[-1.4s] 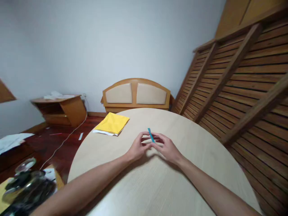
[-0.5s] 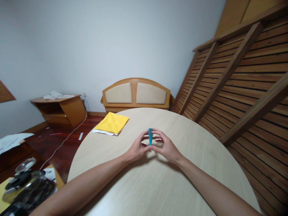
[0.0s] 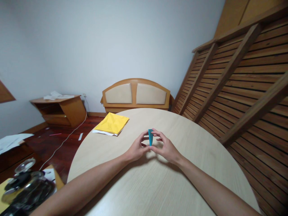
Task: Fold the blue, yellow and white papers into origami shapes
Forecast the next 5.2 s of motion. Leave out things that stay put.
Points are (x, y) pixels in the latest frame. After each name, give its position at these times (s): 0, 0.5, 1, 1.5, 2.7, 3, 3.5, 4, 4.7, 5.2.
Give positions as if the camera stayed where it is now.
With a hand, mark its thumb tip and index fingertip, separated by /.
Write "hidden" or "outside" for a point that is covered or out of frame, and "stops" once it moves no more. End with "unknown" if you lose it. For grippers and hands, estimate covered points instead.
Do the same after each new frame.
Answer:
blue folded paper: (151, 137) (152, 139) (150, 139) (150, 138) (153, 148) stops
left hand: (155, 148)/(152, 131) (154, 148)/(152, 131) (152, 145)/(151, 129) (152, 143)/(150, 129) (148, 150)/(152, 150) (148, 151)/(151, 150) (148, 151)/(150, 150) (150, 151)/(152, 151) (150, 154)/(153, 144) (150, 154)/(153, 143)
right hand: (150, 147)/(150, 134) (150, 149)/(150, 133) (150, 149)/(150, 130) (150, 147)/(148, 133) (155, 153)/(148, 143) (155, 154)/(149, 144) (154, 152)/(150, 141) (156, 150)/(151, 149) (152, 158)/(150, 144) (155, 149)/(152, 143)

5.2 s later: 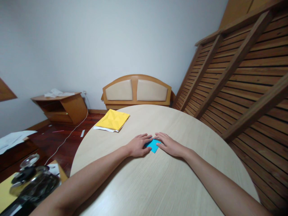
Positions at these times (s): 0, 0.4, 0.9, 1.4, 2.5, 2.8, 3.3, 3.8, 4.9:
left hand: (151, 150)/(155, 139) (151, 150)/(154, 139) (151, 150)/(154, 139) (151, 150)/(154, 139) (151, 150)/(151, 144) (151, 150)/(149, 147) (151, 146)/(149, 148) (150, 147)/(152, 149) (148, 148)/(145, 149)
right hand: (156, 144)/(153, 139) (154, 151)/(152, 135) (159, 143)/(157, 130) (154, 152)/(151, 135) (156, 151)/(154, 146) (156, 152)/(154, 147) (156, 146)/(154, 147) (154, 148)/(154, 148) (153, 145)/(155, 148)

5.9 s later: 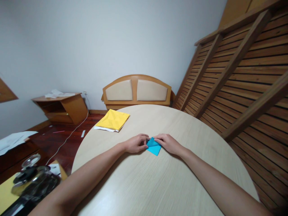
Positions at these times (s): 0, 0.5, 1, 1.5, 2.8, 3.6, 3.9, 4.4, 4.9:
blue folded paper: (153, 146) (153, 146) (153, 147) (153, 147) (153, 147) (154, 149) (154, 147) (152, 139) (152, 140)
left hand: (150, 148)/(145, 148) (149, 149)/(145, 146) (149, 149)/(150, 145) (148, 150)/(149, 146) (147, 148)/(152, 146) (146, 147)/(151, 145) (146, 147)/(151, 139) (150, 135)/(152, 137) (149, 137)/(152, 129)
right hand: (154, 139)/(150, 141) (154, 139)/(152, 140) (153, 140)/(152, 142) (152, 140)/(150, 142) (162, 147)/(159, 149) (157, 141)/(164, 148) (155, 143)/(154, 140) (154, 135)/(155, 135) (154, 136)/(150, 132)

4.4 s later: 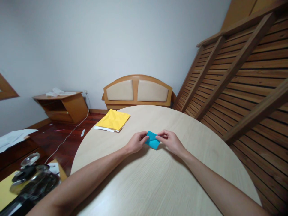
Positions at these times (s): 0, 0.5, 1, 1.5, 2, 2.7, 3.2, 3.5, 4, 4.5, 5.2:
blue folded paper: (153, 140) (153, 142) (155, 145) (156, 143) (157, 143) (155, 149) (153, 142) (154, 139) (155, 139) (155, 140) (156, 131)
left hand: (151, 136)/(153, 139) (150, 138)/(153, 130) (151, 140)/(155, 138) (153, 139)/(154, 138) (153, 139)/(154, 139) (155, 141)/(153, 146) (153, 137)/(151, 138) (154, 135)/(149, 136) (153, 136)/(149, 136) (153, 139)/(149, 137) (152, 134)/(149, 136)
right hand: (155, 137)/(156, 136) (155, 137)/(151, 133) (154, 137)/(151, 136) (156, 134)/(155, 136) (157, 133)/(157, 134) (153, 139)/(152, 140) (153, 138)/(153, 137) (155, 135)/(154, 134) (158, 131)/(153, 133) (153, 138)/(156, 139) (153, 137)/(155, 135)

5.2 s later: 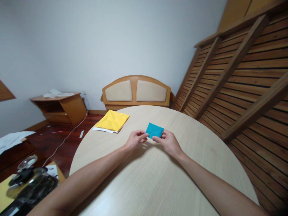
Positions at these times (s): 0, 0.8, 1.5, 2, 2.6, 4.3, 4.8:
blue folded paper: (154, 131) (150, 147) (152, 146) (153, 146) (153, 143) stops
left hand: (150, 134)/(148, 136) (143, 145)/(148, 145) (148, 154)/(151, 150) (150, 152)/(147, 150) (148, 146)/(148, 147) (149, 147)/(151, 147) (150, 152)/(154, 149)
right hand: (152, 137)/(153, 135) (156, 148)/(152, 150) (160, 149)/(155, 150) unknown

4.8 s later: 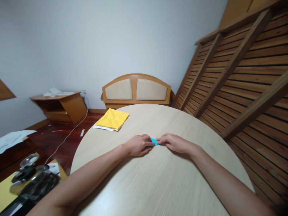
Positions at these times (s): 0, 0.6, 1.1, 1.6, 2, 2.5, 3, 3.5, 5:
left hand: (150, 150)/(154, 147) (152, 150)/(157, 148) (148, 151)/(156, 146) (147, 146)/(151, 145) (147, 146)/(152, 144) (148, 145)/(152, 144) (148, 145)/(152, 145) (148, 145)/(151, 145) (151, 140)/(152, 137)
right hand: (163, 144)/(158, 148) (161, 146)/(159, 148) (159, 151)/(158, 149) (156, 151)/(152, 141) (155, 152)/(152, 146) (153, 157)/(148, 149) (158, 149)/(152, 140) (160, 142)/(157, 135) (153, 141)/(149, 138)

